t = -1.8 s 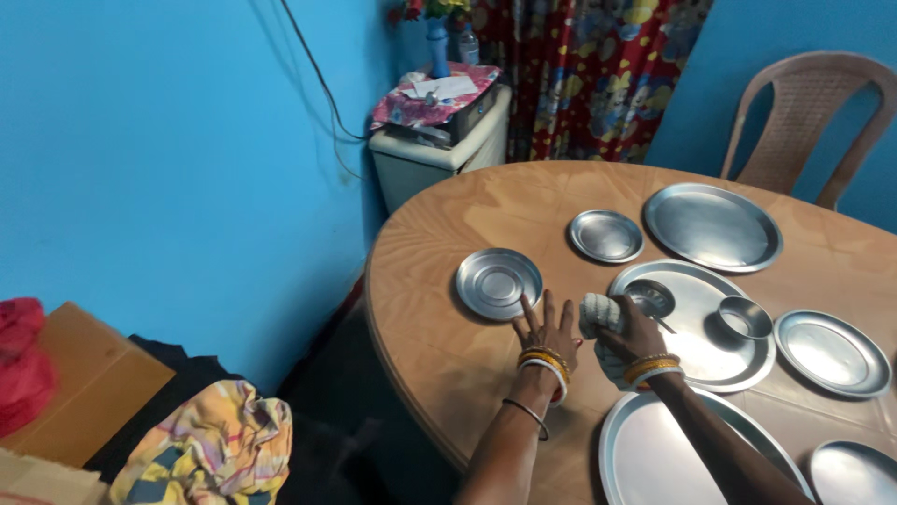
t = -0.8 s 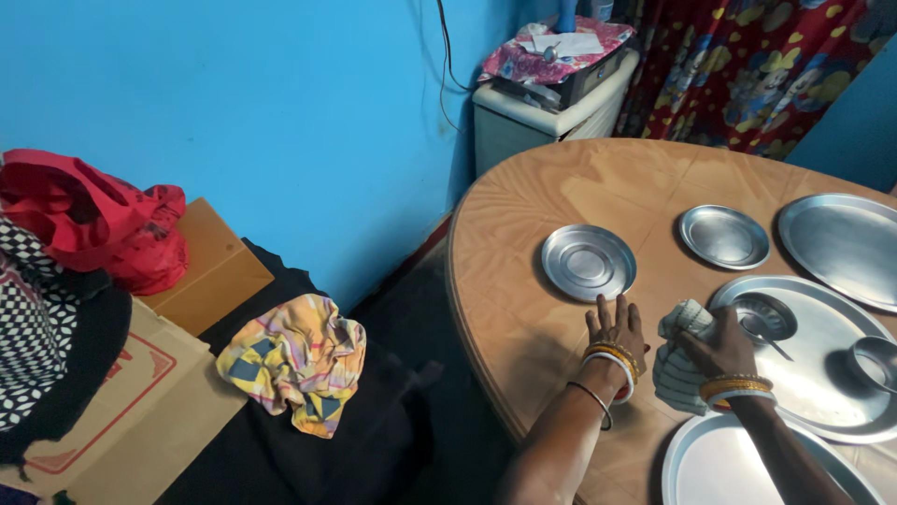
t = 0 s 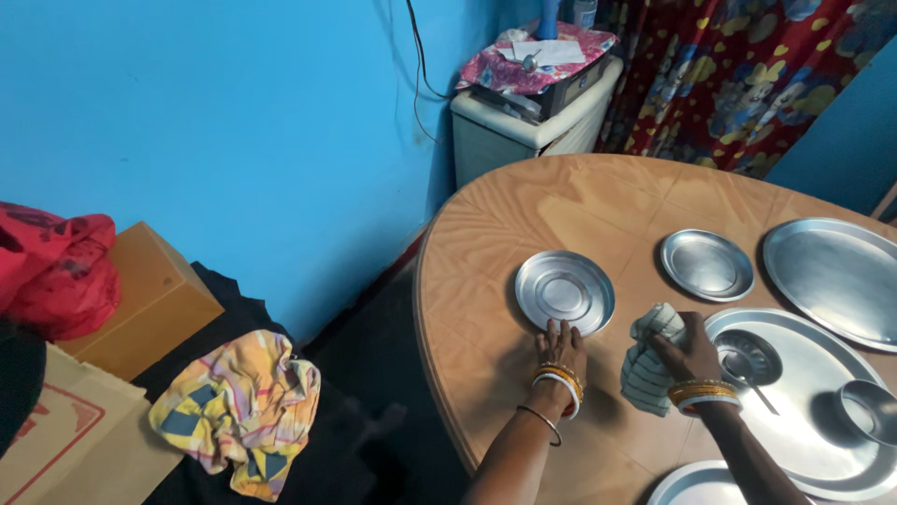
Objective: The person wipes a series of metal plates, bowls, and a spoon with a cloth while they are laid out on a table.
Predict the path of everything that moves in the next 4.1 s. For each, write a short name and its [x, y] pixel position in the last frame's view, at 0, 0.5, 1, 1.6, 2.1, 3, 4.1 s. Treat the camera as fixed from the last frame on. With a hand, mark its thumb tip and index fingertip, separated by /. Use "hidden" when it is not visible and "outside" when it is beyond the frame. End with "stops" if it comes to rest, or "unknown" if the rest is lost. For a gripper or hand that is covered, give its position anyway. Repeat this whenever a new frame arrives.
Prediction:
striped grey-green cloth: [650, 358] [619, 348] [621, 349] [628, 353] [649, 364] [680, 378] [727, 383]
small steel plate with concentric rings: [565, 293] [562, 290] [563, 291] [569, 297] [597, 319] [606, 327] [610, 336]
left hand: [576, 374]/[571, 326] [568, 364]/[563, 325] [568, 345]/[569, 334] [582, 344]/[585, 341] [605, 369]/[606, 368] [604, 401]/[606, 388] [723, 361]/[712, 330]
right hand: [654, 334]/[673, 320] [618, 327]/[633, 309] [619, 327]/[633, 307] [627, 333]/[643, 312] [649, 340]/[668, 321] [682, 353]/[705, 333] [717, 398]/[751, 347]

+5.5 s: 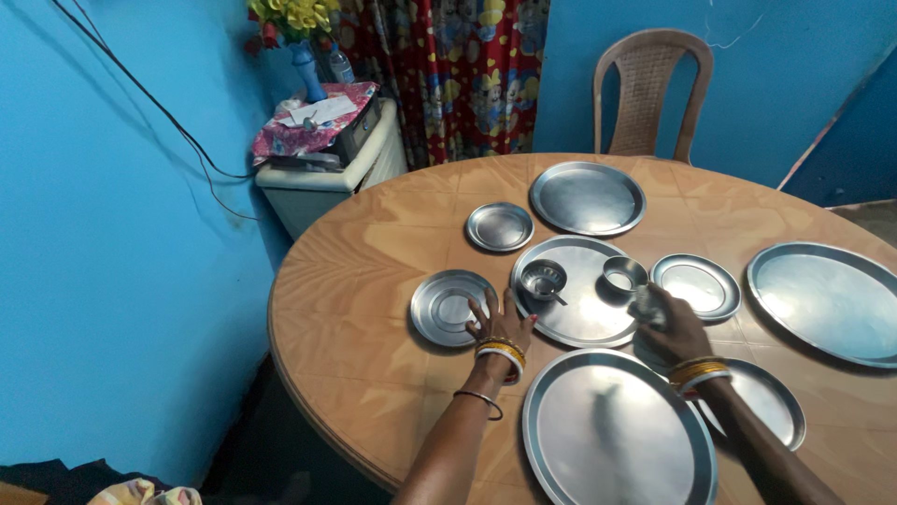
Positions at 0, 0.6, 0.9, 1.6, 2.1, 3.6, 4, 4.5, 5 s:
striped grey-green cloth: [648, 317] [647, 320] [656, 346] [609, 403] [612, 458] [597, 455] [604, 411] [616, 428] [635, 428]
left hand: [535, 318]/[506, 289] [548, 333]/[518, 301] [549, 351]/[520, 318] [564, 407]/[546, 369] [566, 458]/[548, 417] [564, 475]/[544, 442] [557, 466]/[533, 441] [557, 469]/[543, 455] [556, 478]/[546, 470]
right hand: [641, 326]/[652, 284] [638, 334]/[649, 290] [648, 359]/[659, 313] [606, 417]/[606, 366] [603, 498]/[600, 443] [597, 492]/[586, 449] [610, 460]/[592, 401] [598, 472]/[600, 418] [626, 456]/[623, 416]

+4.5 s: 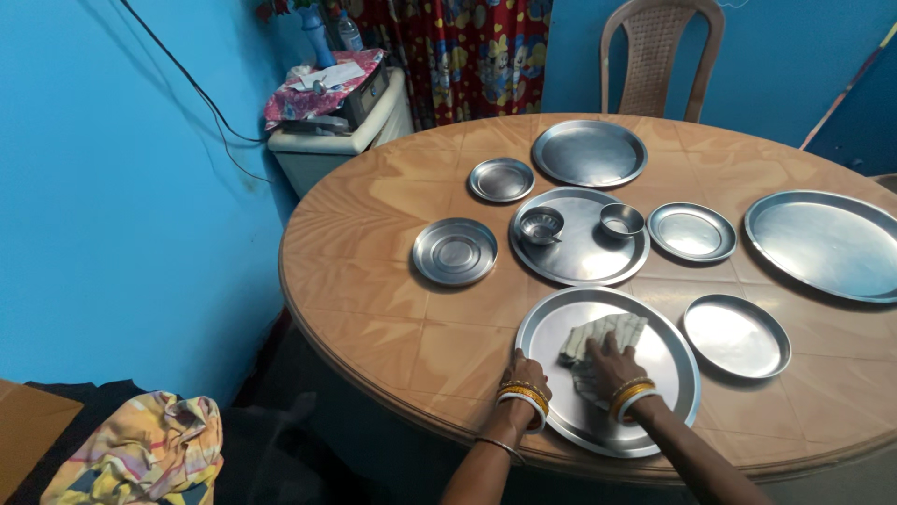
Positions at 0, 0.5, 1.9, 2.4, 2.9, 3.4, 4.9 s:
striped grey-green cloth: [600, 346] [618, 348] [615, 347] [567, 352] [606, 383] [615, 349] [618, 352]
right hand: [581, 385]/[586, 338] [608, 372]/[608, 338] [599, 383]/[606, 339] [566, 397]/[550, 348] [589, 409]/[600, 388] [613, 367]/[612, 337] [617, 369]/[618, 340]

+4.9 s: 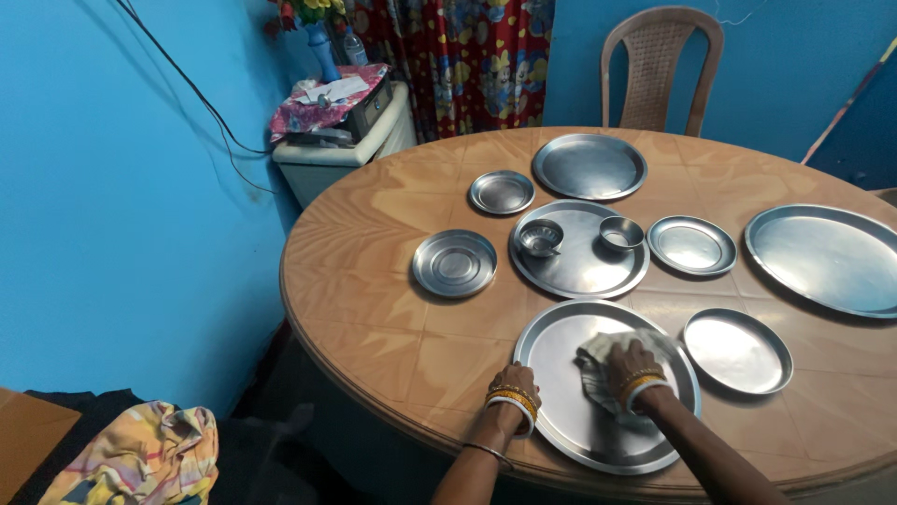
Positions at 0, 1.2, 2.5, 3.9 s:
striped grey-green cloth: [617, 363] [579, 368] [563, 371] [602, 367]
left hand: [533, 392]/[529, 391] [541, 393]/[531, 382] [529, 383]/[525, 377] [562, 382]/[559, 361]
right hand: [615, 380]/[617, 351] [584, 409]/[563, 364] [564, 410]/[548, 370] [613, 397]/[593, 351]

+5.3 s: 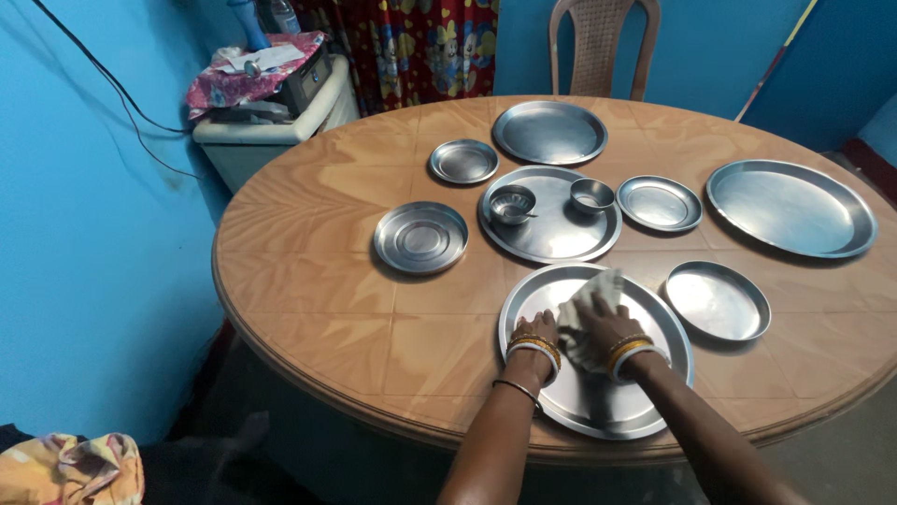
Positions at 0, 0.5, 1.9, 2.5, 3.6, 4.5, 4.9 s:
striped grey-green cloth: [589, 311] [589, 345] [624, 364] [583, 305] [569, 312] [582, 326] [628, 360]
left hand: [545, 339]/[543, 318] [551, 345]/[546, 308] [547, 309]/[542, 316] [543, 331]/[539, 317] [547, 326]/[545, 289] [551, 378]/[541, 310] [556, 377]/[549, 309]
right hand: [580, 357]/[575, 297] [577, 379]/[561, 330] [598, 398]/[616, 339] [570, 344]/[573, 288] [559, 344]/[548, 311] [561, 360]/[561, 308] [609, 375]/[620, 327]

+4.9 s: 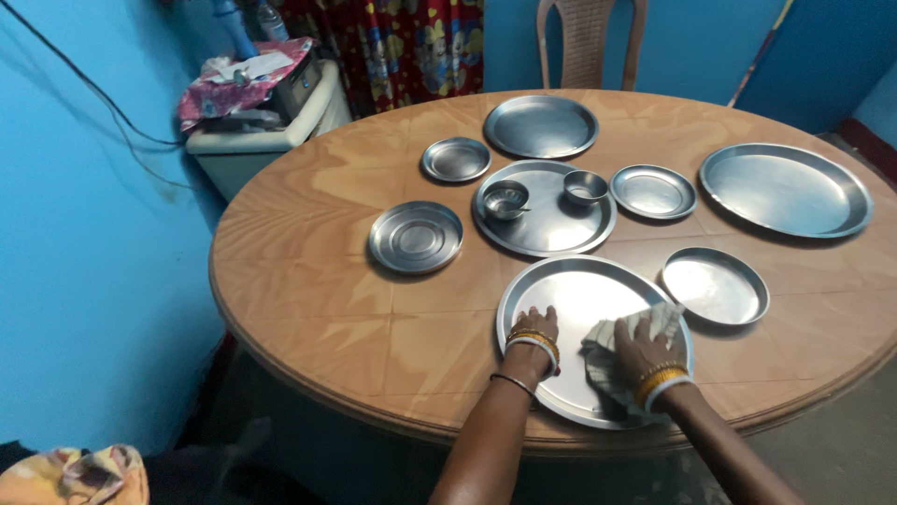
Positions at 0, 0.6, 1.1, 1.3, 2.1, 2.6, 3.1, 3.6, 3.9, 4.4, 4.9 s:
striped grey-green cloth: [628, 353] [598, 316] [590, 347] [574, 327] [566, 287] [616, 338] [557, 306] [615, 331] [549, 293] [588, 347] [568, 286]
left hand: [556, 374]/[546, 305] [554, 364]/[541, 306] [537, 333]/[533, 298] [537, 332]/[531, 299] [543, 346]/[527, 293] [533, 315]/[526, 299] [525, 290]/[522, 283] [530, 323]/[525, 294] [527, 322]/[526, 314] [529, 320]/[530, 316] [526, 314]/[522, 303]
right hand: [609, 369]/[618, 320] [583, 340]/[584, 295] [569, 367]/[576, 326] [555, 352]/[551, 310] [549, 320]/[547, 277] [584, 364]/[605, 308] [544, 346]/[533, 300] [602, 344]/[597, 304] [543, 341]/[527, 291] [569, 378]/[578, 322] [544, 315]/[550, 273]

